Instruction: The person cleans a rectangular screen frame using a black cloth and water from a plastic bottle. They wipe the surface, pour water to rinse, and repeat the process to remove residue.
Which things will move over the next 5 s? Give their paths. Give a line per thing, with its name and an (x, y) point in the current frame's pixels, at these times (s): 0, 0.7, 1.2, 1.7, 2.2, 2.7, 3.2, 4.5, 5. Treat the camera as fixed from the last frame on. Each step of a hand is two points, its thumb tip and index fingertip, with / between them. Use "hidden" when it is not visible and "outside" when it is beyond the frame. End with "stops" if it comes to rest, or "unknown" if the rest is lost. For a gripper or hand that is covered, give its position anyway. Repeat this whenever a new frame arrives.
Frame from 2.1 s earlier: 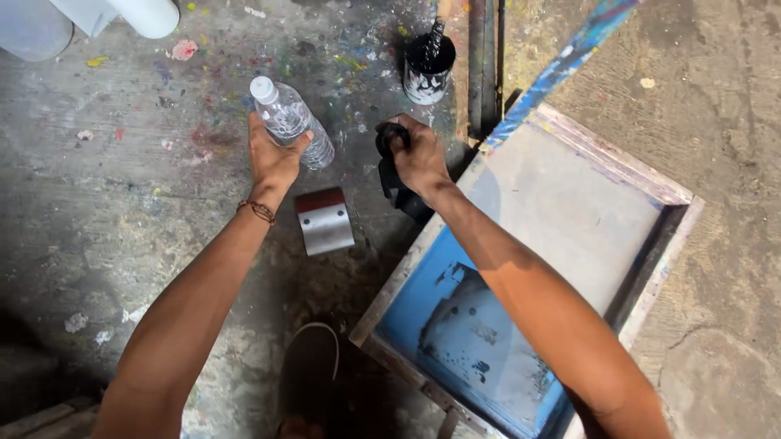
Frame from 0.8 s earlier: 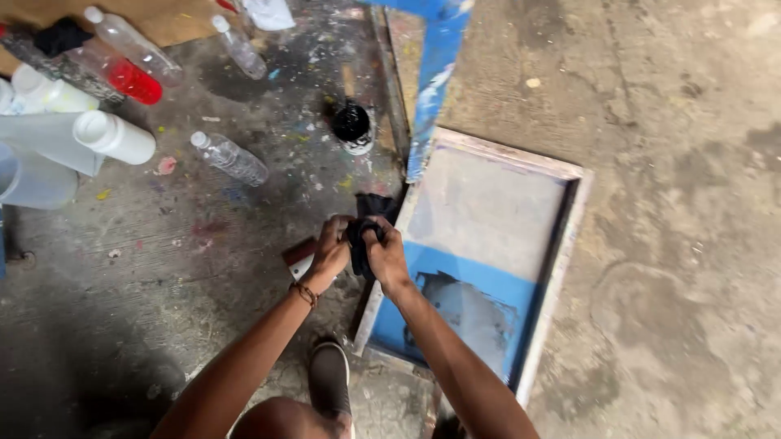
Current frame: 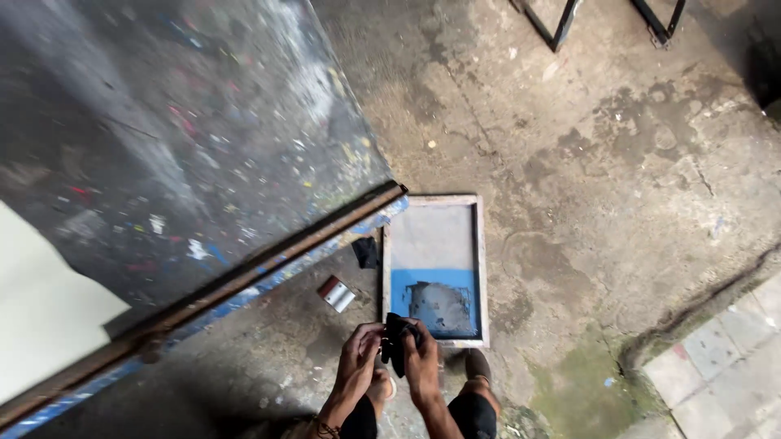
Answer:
black cloth: (394, 340) (463, 317) (519, 285) (560, 235) (510, 204) (465, 162) (432, 119) (636, 303) (584, 296)
large clear plastic bottle with white and pink cap: hidden hidden hidden hidden (398, 132) (398, 132) (398, 132) (537, 311) (500, 280)
left hand: (377, 335)/(382, 325) (442, 305)/(440, 288) (496, 266)/(495, 252) (535, 224)/(530, 211) (494, 200)/(489, 193) (443, 161)/(420, 161) (412, 101)/(368, 98) (595, 277)/(541, 274) (582, 256)/(519, 240)
right hand: (404, 329)/(393, 320) (466, 309)/(445, 294) (520, 278)/(497, 265) (557, 216)/(544, 217) (497, 196)/(505, 200) (450, 155)/(438, 126) (418, 109)/(403, 70) (605, 314)/(564, 249) (571, 317)/(533, 256)

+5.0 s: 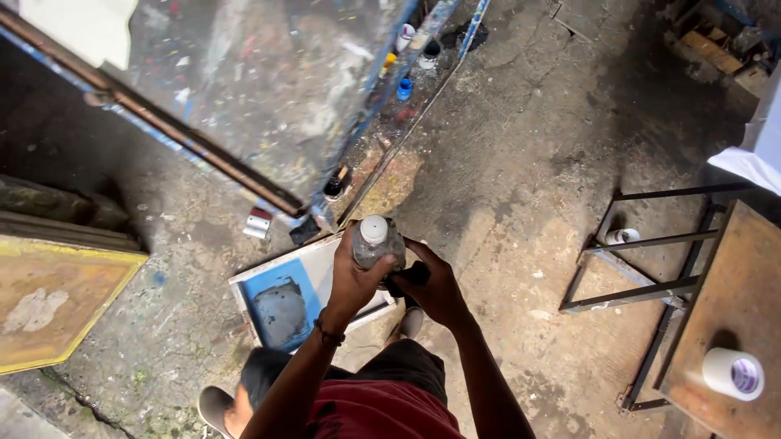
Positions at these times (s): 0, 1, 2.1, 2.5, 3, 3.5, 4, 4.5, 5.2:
black cloth: (408, 278) (266, 299) (270, 233) (305, 250) (308, 249) (310, 244) (297, 250) (311, 246) (310, 273)
wooden screen frame with blue and gray mesh: (311, 293) (311, 293) (311, 293) (311, 293) (311, 293) (311, 293) (311, 293) (298, 250) (309, 255)
large clear plastic bottle with white and pink cap: (376, 246) (226, 283) (234, 225) (213, 263) (209, 263) (207, 218) (207, 203) (222, 219) (222, 219)
left hand: (401, 256)/(382, 231) (249, 287)/(232, 257) (254, 228)/(248, 215) (246, 272)/(233, 267) (244, 269)/(231, 267) (232, 212)/(221, 193) (241, 198)/(213, 184) (264, 232)/(255, 219) (274, 233)/(263, 230)
right hand: (393, 285)/(398, 243) (242, 299)/(264, 269) (258, 236)/(266, 225) (297, 244)/(303, 243) (302, 241)/(306, 241) (308, 248)/(311, 242) (291, 255)/(297, 245) (306, 248)/(312, 240) (310, 281)/(314, 278)

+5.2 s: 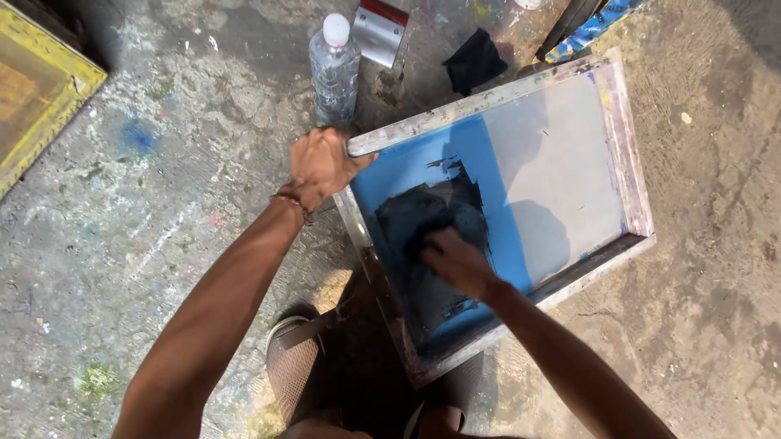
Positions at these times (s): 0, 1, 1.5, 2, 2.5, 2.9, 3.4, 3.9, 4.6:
black cloth: (427, 237) (385, 159) (382, 189) (380, 227) (456, 174) (424, 182) (425, 168) (481, 192) (475, 201)
wooden screen frame with blue and gray mesh: (498, 207) (510, 190) (518, 197) (513, 194) (507, 202) (506, 206) (520, 205) (538, 195) (531, 163)
left hand: (368, 157)/(342, 151) (361, 148)/(343, 136) (364, 152)/(359, 131) (363, 147)/(348, 121) (364, 152)/(346, 133) (357, 155)/(349, 135) (364, 150)/(360, 128) (389, 121)/(384, 83) (396, 91)/(387, 51)
right hand: (431, 251)/(433, 246) (375, 190)/(370, 186) (370, 215)/(363, 208) (379, 255)/(370, 234) (437, 197)/(437, 195) (417, 194)/(422, 178) (415, 183)/(421, 171) (481, 187)/(500, 171) (476, 204)/(486, 195)

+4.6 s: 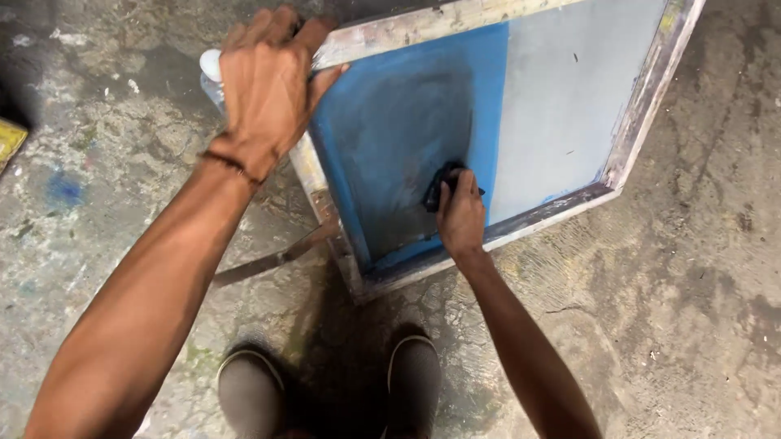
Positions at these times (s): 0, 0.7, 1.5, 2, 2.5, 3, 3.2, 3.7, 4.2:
black cloth: (447, 185) (457, 112) (460, 121) (452, 104) (468, 63) (463, 81) (450, 75) (397, 77) (330, 132)
wooden screen frame with blue and gray mesh: (494, 132) (478, 118) (478, 112) stops
large clear plastic bottle with white and pink cap: (216, 83) (216, 83) (216, 83) (184, 107) (247, 250) (301, 201) (286, 232) (309, 225) (286, 224)
left hand: (344, 67)/(329, 22) (321, 35)/(321, 11) (270, 130)/(224, 85) (176, 116)/(115, 75) (266, 196)/(244, 189) (337, 150)/(304, 170) (315, 182)/(287, 182) (317, 202)/(287, 171) (294, 204)/(254, 163)
right hand: (448, 188)/(457, 178) (455, 139)/(450, 112) (456, 146)/(457, 126) (445, 133)/(446, 111) (459, 101)/(466, 72) (458, 111)/(462, 85) (456, 106)/(446, 81) (391, 127)/(375, 113) (376, 170)/(326, 135)

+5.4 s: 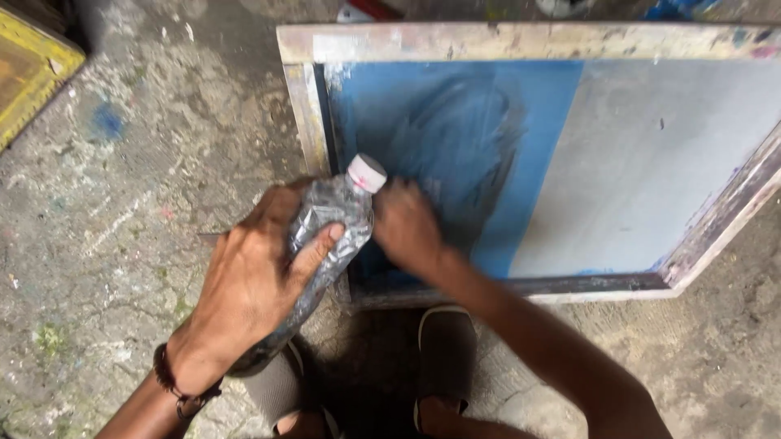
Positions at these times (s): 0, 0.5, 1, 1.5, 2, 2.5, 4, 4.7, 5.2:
black cloth: (393, 193) (513, 229) (480, 193) (489, 114) (506, 113) (511, 105) (501, 227) (421, 262) (427, 236)
large clear plastic bottle with white and pink cap: (311, 259) (278, 285) (319, 259) (345, 240) (351, 239) (350, 249) (250, 300) (309, 275) (329, 250)
left hand: (335, 227)/(307, 188) (320, 237)/(340, 210) (366, 236)/(333, 206) (373, 229)/(350, 177) (379, 230)/(353, 179) (380, 235)/(358, 188) (334, 273)/(326, 239) (372, 256)/(348, 197) (373, 241)/(340, 175)
right hand: (380, 211)/(378, 195) (501, 227)/(506, 219) (481, 200)/(483, 195) (495, 127)/(492, 118) (524, 114)/(518, 111) (533, 103)/(519, 91) (524, 237)/(520, 228) (427, 270)/(420, 260) (423, 251)/(405, 243)

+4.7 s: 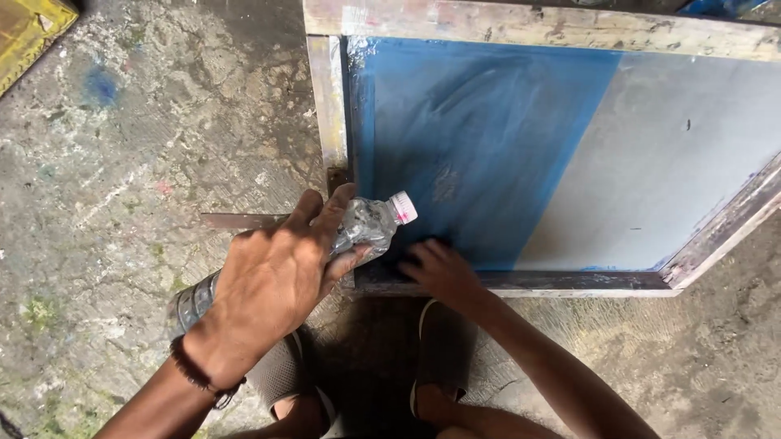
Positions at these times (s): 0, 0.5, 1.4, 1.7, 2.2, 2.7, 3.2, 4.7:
black cloth: (412, 254) (419, 228) (387, 216) (375, 212) (367, 261) (494, 142) (493, 76) (489, 78)
large clear plastic bottle with white and pink cap: (299, 262) (321, 237) (320, 212) (311, 214) (315, 209) (340, 217) (338, 219) (368, 228)
left hand: (365, 245)/(341, 184) (367, 229)/(334, 160) (342, 204)/(304, 131) (331, 201)/(294, 132) (333, 195)/(299, 127) (359, 201)/(327, 133) (356, 203)/(330, 134) (395, 208)/(368, 149)
right hand: (418, 262)/(412, 252) (415, 243)/(397, 234) (336, 185)/(354, 134) (363, 229)/(363, 203) (371, 273)/(375, 249) (481, 180)/(492, 154) (482, 68)/(490, 54) (487, 103)/(484, 92)

